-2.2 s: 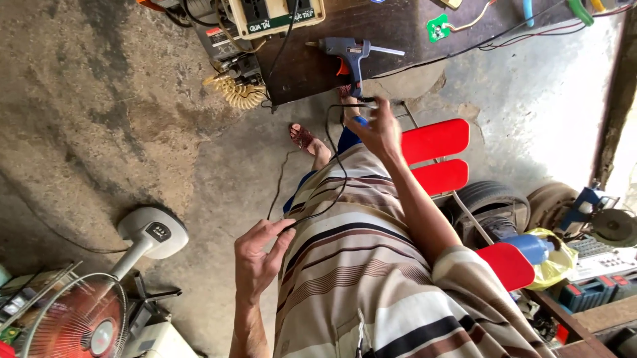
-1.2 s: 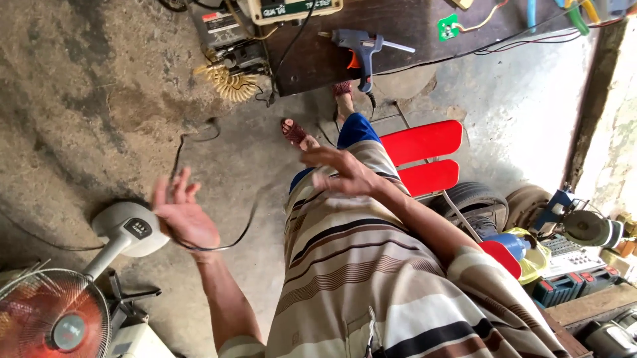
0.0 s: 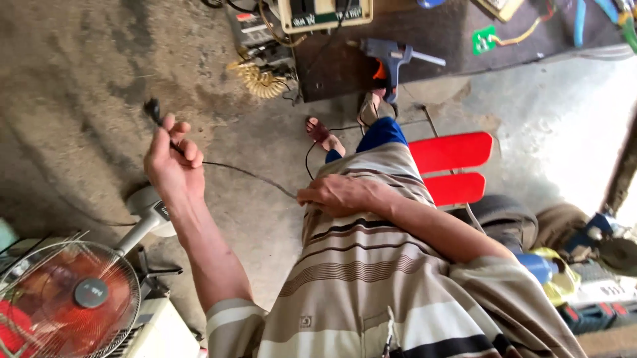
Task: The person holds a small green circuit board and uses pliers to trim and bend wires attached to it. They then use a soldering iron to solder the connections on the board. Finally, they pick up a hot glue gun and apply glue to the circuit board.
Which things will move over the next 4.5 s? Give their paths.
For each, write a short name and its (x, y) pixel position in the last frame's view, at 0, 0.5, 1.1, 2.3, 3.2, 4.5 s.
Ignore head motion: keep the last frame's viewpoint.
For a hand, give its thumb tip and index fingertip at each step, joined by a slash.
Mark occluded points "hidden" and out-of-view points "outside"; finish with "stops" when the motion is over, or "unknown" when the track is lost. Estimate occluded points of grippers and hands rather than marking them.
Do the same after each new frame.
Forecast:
black power cord with plug: (234, 167) (247, 37) (377, 55) hidden (373, 115) (373, 115)
left hand: (164, 126)/(175, 119) (233, 46)/(236, 44) outside unknown
right hand: (313, 204)/(299, 202) (383, 153)/(378, 141) (445, 171)/(438, 161) (424, 175)/(423, 166) (444, 167)/(444, 167) (539, 80)/(535, 78)

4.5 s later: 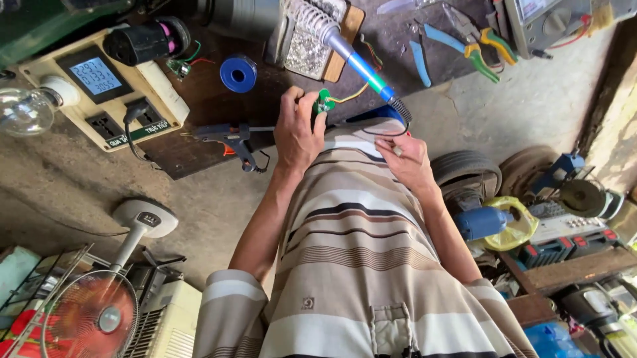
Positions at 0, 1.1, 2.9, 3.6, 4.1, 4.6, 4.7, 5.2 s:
small green circuit board with wires: (324, 100) (310, 139) (334, 139) (330, 141) (333, 158) (333, 172) (333, 175) (333, 168)
black gooseneck lamp: (239, 15) (239, 15) hidden (216, 111) stops
left hand: (325, 113)/(316, 94) (318, 153)/(313, 137) unknown
right hand: (379, 142)/(376, 139) (360, 157)/(354, 156) (341, 146)/(348, 154) (338, 148)/(338, 153) (334, 158)/(335, 152) (322, 167)/(328, 158) (321, 169)/(327, 160) (327, 168)/(331, 160)

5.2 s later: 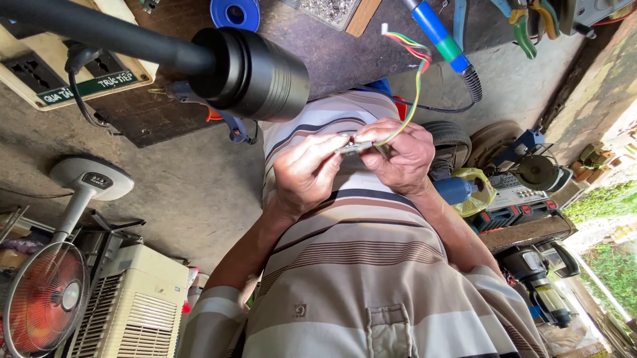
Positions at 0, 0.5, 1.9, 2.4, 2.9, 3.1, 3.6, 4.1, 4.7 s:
small green circuit board with wires: (355, 147) (350, 126) (344, 128) (346, 131) (346, 131) (347, 131) (346, 130) (352, 146) (351, 163)
left hand: (346, 150)/(350, 137) (344, 148)/(348, 140) (346, 142)/(349, 145) (348, 144)/(349, 148) (347, 144)/(349, 148) (348, 144)/(350, 149) (347, 143)/(350, 146) (352, 155)/(348, 141) (344, 162)/(347, 155)
right hand: (357, 150)/(359, 139) (360, 135)/(366, 148) (354, 137)/(360, 143) (354, 139)/(362, 143) (355, 141)/(359, 145) (355, 140)/(360, 144) (353, 139)/(355, 142) (360, 141)/(369, 140) (347, 169)/(359, 149)

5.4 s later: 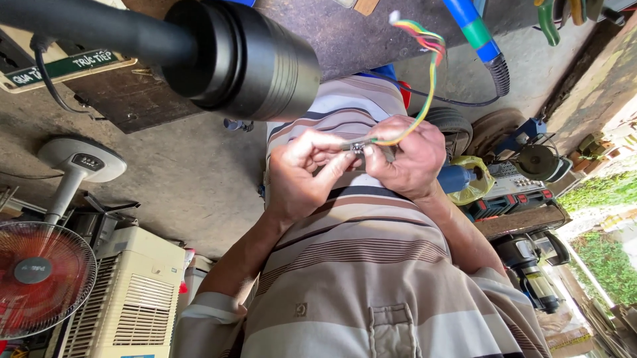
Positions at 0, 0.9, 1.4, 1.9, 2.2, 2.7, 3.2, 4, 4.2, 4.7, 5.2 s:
small green circuit board with wires: (358, 146) (353, 132) (352, 130) (354, 127) (354, 126) (356, 128) (354, 129) (356, 134) (354, 135) stops
left hand: (349, 155)/(351, 141) (350, 146)/(354, 145) (349, 143)/(353, 144) (353, 141)/(357, 142) (354, 140)/(358, 139) (355, 142)/(359, 141) (353, 143)/(356, 141) (355, 151)/(358, 143) (355, 150)/(356, 144) stops
right hand: (367, 143)/(371, 136) (360, 144)/(368, 148) (362, 142)/(368, 145) (362, 137)/(368, 141) (362, 137)/(368, 141) (365, 138)/(369, 141) (361, 138)/(367, 140) (365, 137)/(376, 135) (366, 139)/(375, 136) (361, 138)/(371, 135) (356, 136)/(368, 134)

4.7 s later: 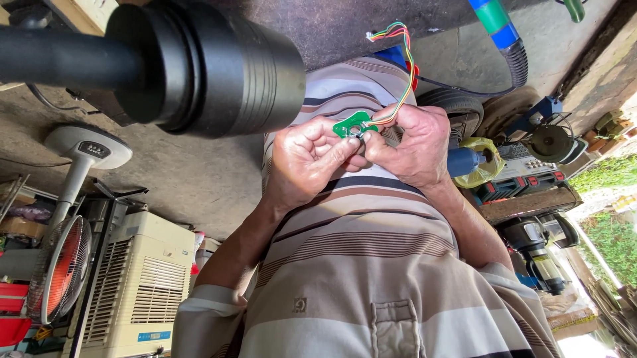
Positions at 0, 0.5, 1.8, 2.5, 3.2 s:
left hand: (356, 143)/(356, 139) (354, 141)/(355, 135) (346, 132)/(354, 141) stops
right hand: (364, 129)/(375, 126) (358, 128)/(371, 125) (370, 137)/(372, 143) (368, 135)/(369, 142) (366, 136)/(366, 136)

